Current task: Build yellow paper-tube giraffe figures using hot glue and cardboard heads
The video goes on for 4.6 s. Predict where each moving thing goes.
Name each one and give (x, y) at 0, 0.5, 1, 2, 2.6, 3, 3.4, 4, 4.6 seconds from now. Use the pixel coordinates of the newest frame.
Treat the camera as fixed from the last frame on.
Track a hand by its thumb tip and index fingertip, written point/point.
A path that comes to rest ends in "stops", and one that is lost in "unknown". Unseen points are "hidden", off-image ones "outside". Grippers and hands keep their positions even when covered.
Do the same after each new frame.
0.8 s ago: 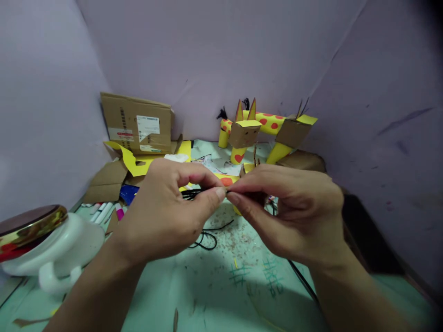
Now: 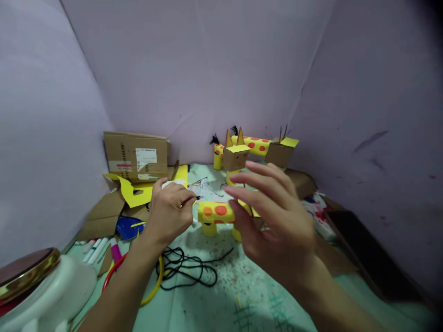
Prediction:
black yarn tail tuft: (194, 198) (195, 200) (196, 202) (196, 202) (194, 203) (194, 203) (194, 203) (195, 204) (201, 204)
right hand: (242, 204)/(222, 201) (214, 222)/(212, 181) (216, 222)/(209, 182) (215, 224)/(209, 185) (215, 226)/(208, 187) (216, 220)/(209, 189) (277, 182)/(297, 157) (252, 226)/(258, 184) (244, 219)/(250, 187)

